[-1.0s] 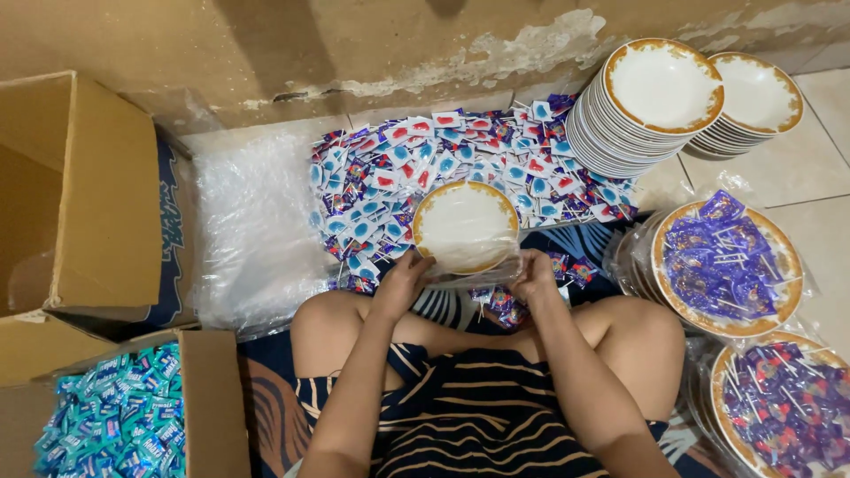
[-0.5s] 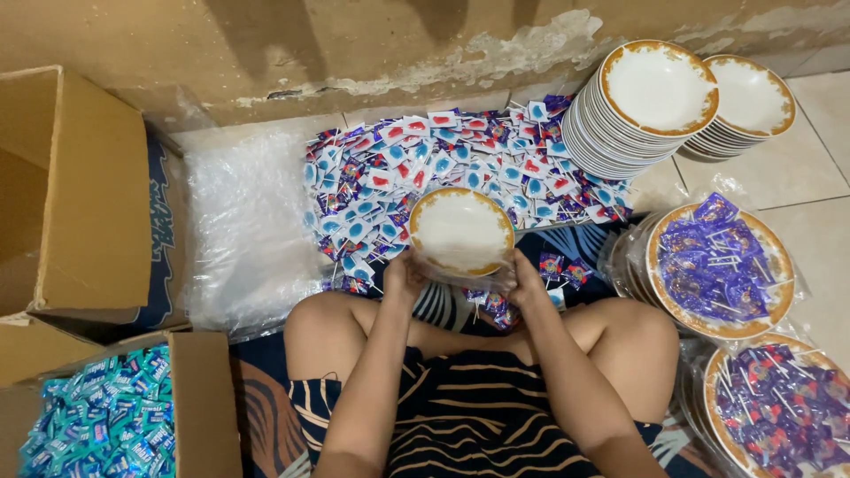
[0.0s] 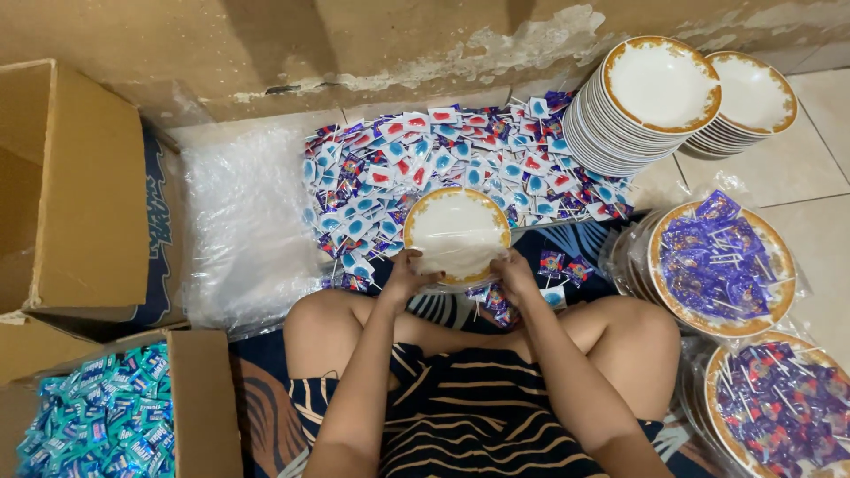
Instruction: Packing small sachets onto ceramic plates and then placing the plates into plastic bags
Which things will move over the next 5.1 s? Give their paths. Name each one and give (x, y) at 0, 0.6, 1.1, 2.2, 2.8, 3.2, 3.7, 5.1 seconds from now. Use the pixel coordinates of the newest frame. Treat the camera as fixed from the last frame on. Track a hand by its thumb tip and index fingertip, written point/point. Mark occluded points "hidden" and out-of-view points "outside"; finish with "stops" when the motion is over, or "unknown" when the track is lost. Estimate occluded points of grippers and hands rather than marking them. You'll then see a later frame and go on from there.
left hand: (447, 273)/(425, 255) (424, 282)/(419, 266) (410, 254)/(408, 258) (404, 262)/(400, 245) (414, 273)/(423, 266) (421, 264)/(422, 228) (383, 255)/(392, 263) (391, 279)/(391, 271)
right hand: (490, 263)/(492, 253) (509, 240)/(510, 240) (498, 244)/(505, 254) (504, 243)/(514, 228) (489, 262)/(482, 250) (491, 257)/(481, 247) (489, 296)/(475, 278) (475, 304)/(472, 282)

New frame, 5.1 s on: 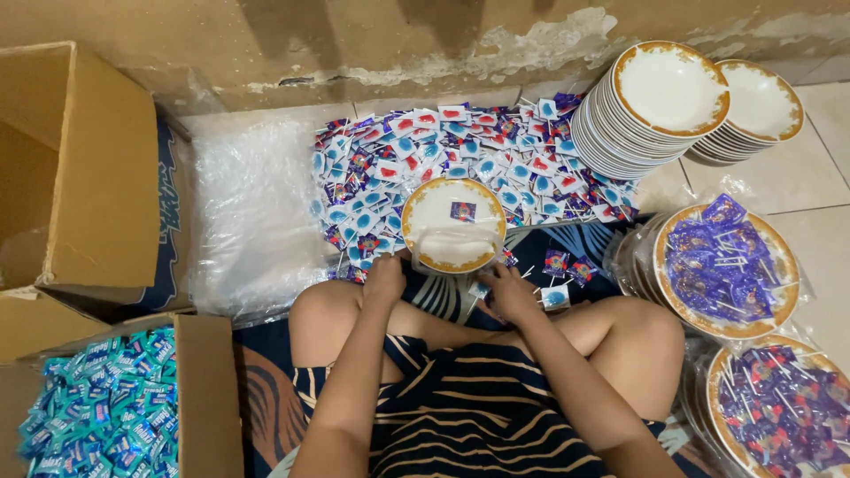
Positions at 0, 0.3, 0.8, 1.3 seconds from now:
left hand: (396, 274)/(397, 266) (383, 270)/(386, 261) (368, 256)/(373, 250) (417, 268)/(422, 257)
right hand: (480, 301)/(477, 279) (480, 289)/(479, 279) (466, 274)/(473, 246) (465, 283)/(462, 244)

